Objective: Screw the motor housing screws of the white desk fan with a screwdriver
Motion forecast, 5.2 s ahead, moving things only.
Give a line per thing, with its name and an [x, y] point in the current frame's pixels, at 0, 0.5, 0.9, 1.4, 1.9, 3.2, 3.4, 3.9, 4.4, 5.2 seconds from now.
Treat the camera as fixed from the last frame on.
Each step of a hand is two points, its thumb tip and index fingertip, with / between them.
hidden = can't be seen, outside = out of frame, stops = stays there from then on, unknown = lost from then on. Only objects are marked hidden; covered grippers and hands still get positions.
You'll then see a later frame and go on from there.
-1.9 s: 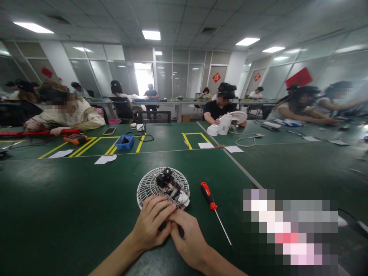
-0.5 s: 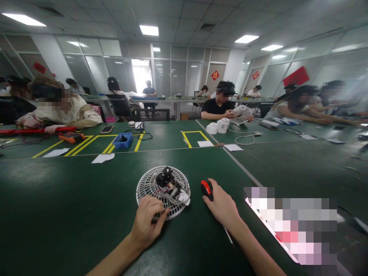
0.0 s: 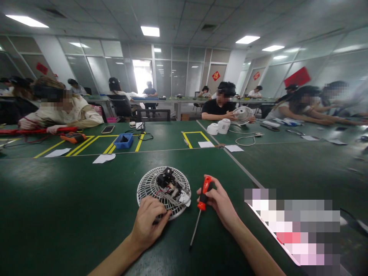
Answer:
red and black screwdriver: [202, 205] [198, 199] [201, 195] [205, 192] [202, 194] stops
left hand: [167, 209]/[166, 212] [168, 211]/[168, 214] [166, 208]/[168, 210] [164, 208]/[166, 205] [163, 208]/[165, 205] [162, 207]/[165, 202] [162, 207]/[165, 201] [163, 207]/[167, 203] [163, 206]/[166, 201] [166, 210]/[168, 200]
right hand: [205, 191]/[204, 177] [209, 190]/[212, 182] [215, 189]/[218, 182] [220, 188]/[225, 182] [217, 190]/[222, 183] [218, 190]/[223, 183] [218, 190]/[223, 183] [218, 191]/[222, 182] [218, 192]/[222, 183] [216, 188]/[221, 181]

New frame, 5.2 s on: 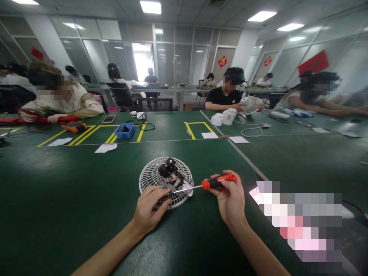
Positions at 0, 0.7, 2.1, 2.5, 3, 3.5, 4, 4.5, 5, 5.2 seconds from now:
red and black screwdriver: [205, 185] [215, 177] [205, 176] [206, 185] [205, 190] [205, 192] stops
left hand: [168, 199]/[170, 190] [174, 175]/[167, 159] [167, 173]/[157, 160] [167, 176]/[160, 161] stops
right hand: [220, 179]/[226, 173] [230, 174]/[235, 172] [219, 174]/[228, 171] [216, 181]/[215, 183] [207, 187]/[212, 199] [205, 191]/[212, 201] [204, 192]/[211, 201] [203, 199]/[209, 199] [203, 197]/[211, 201] [205, 187]/[209, 202]

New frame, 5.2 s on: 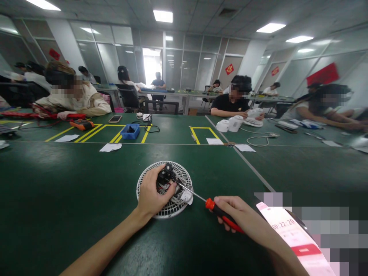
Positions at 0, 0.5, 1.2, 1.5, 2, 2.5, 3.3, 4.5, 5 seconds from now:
red and black screwdriver: [210, 204] [209, 205] [208, 207] [209, 206] [207, 212] [207, 209] [210, 203] [208, 195] [209, 195]
right hand: [210, 196]/[214, 213] [208, 201]/[213, 215] [206, 203]/[209, 213] [204, 214]/[210, 205] [205, 204]/[207, 217] [204, 199]/[199, 213] [210, 207]/[206, 195] [215, 188]/[215, 190] [217, 187]/[216, 190]

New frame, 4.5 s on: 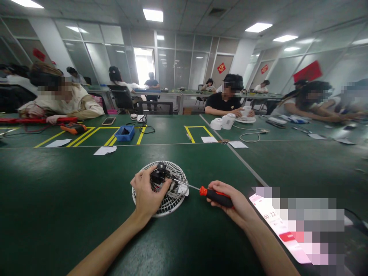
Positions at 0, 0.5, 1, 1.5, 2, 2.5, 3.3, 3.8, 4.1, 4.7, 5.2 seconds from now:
right hand: [210, 184]/[210, 186] [212, 183]/[211, 186] [216, 180]/[205, 184] [213, 189]/[212, 183] [213, 188]/[211, 187] [213, 184]/[210, 187] [214, 184]/[211, 187] [217, 181]/[209, 188] [213, 197]/[215, 186] [215, 189]/[215, 182] [216, 190]/[212, 182]

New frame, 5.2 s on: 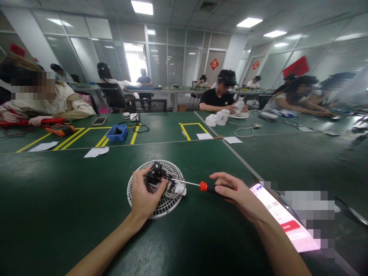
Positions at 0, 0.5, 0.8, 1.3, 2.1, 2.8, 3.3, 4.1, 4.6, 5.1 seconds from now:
right hand: [212, 187]/[209, 179] [214, 181]/[206, 181] [211, 188]/[206, 181] [212, 190]/[210, 179] [212, 190]/[208, 182] [212, 189]/[208, 180] [213, 183]/[208, 177] [211, 182]/[205, 185] [210, 178]/[204, 186] [210, 188]/[207, 179]

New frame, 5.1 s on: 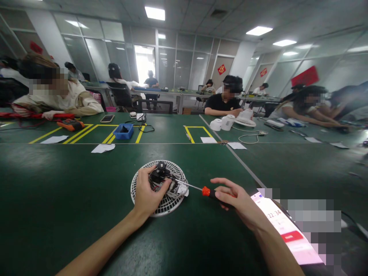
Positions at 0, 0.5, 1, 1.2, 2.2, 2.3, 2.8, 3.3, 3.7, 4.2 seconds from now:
red and black screwdriver: [206, 191] [205, 194] [205, 193] [205, 193] [206, 193] [206, 193] [214, 179] [221, 194] [202, 203] [199, 206]
right hand: [213, 191]/[210, 182] [210, 198]/[208, 184] [211, 188]/[207, 187] [210, 192]/[210, 188] [210, 194]/[210, 188] [210, 192]/[210, 188] [222, 182]/[230, 169] [228, 173]/[237, 165] [197, 182]/[203, 172] [191, 189]/[192, 176]

